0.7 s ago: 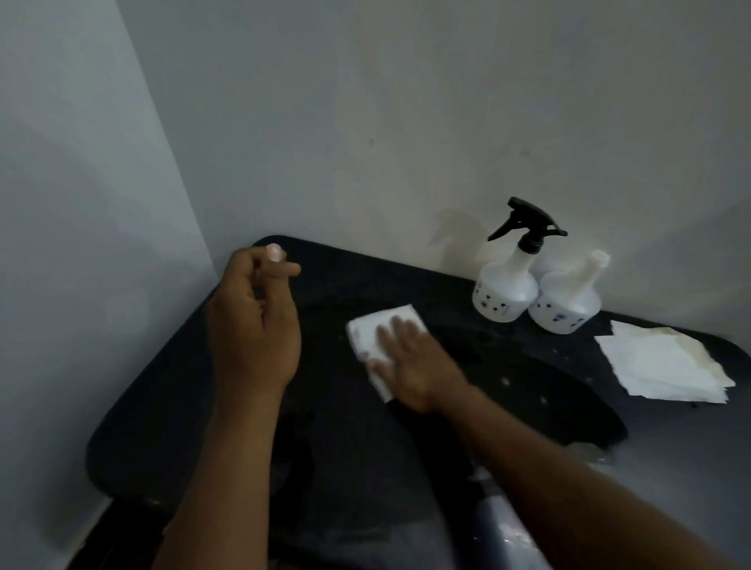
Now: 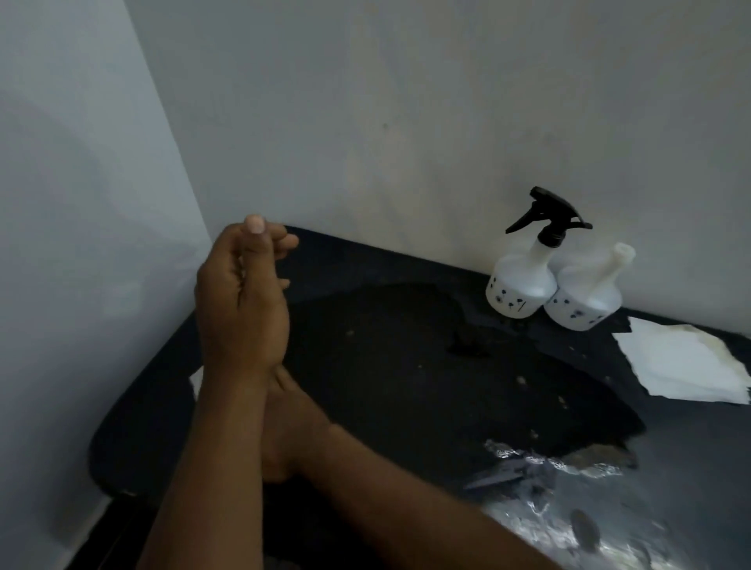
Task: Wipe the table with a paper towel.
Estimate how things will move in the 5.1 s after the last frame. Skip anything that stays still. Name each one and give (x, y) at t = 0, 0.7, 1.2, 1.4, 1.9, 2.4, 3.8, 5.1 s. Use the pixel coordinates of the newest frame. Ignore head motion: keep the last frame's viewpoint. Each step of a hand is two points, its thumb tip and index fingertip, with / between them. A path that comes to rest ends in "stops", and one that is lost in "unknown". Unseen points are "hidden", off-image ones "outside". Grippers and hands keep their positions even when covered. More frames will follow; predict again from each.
folded white paper towel: (197, 382) (556, 483) (606, 430) (554, 469) (588, 386) (499, 323) (527, 351) (617, 362)
left hand: (245, 215)/(287, 228) (279, 209)/(322, 225) (306, 213)/(345, 232) (316, 214)/(355, 234) (278, 239)/(309, 253) (335, 244)/(359, 259) (518, 349)/(509, 338) (590, 318)/(626, 312)
right hand: (211, 440)/(218, 375) (570, 517)/(557, 446) (607, 469)/(603, 422) (549, 491)/(544, 440) (630, 384)/(599, 392) (471, 338)/(479, 318) (546, 344)/(531, 332) (641, 356)/(655, 350)

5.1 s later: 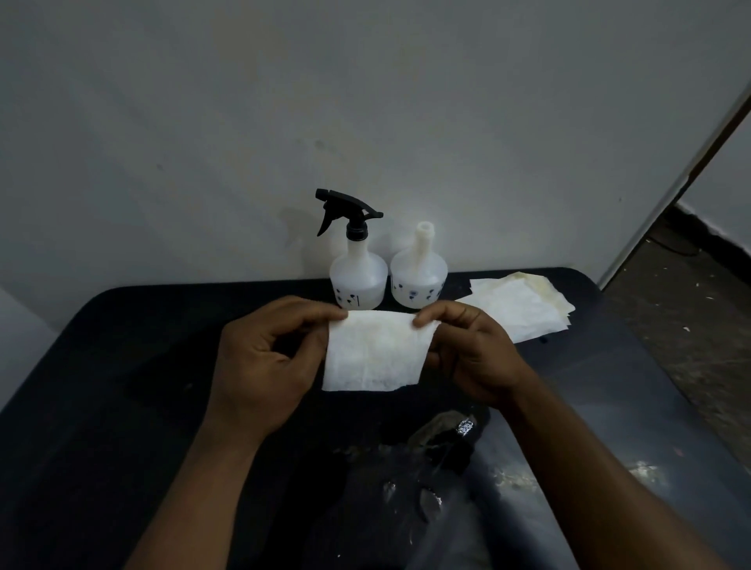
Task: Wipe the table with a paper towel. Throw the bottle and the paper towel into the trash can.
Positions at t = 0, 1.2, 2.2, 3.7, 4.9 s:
folded white paper towel: (375, 350) (361, 365) (605, 429) outside outside
white plastic bottle without spray head: (419, 273) (418, 273) (750, 374) outside outside
left hand: (329, 320)/(348, 307) (349, 340)/(355, 326) (608, 381)/(651, 366) outside outside
right hand: (419, 331)/(414, 326) (406, 257)/(430, 236) (747, 296)/(728, 288) outside outside

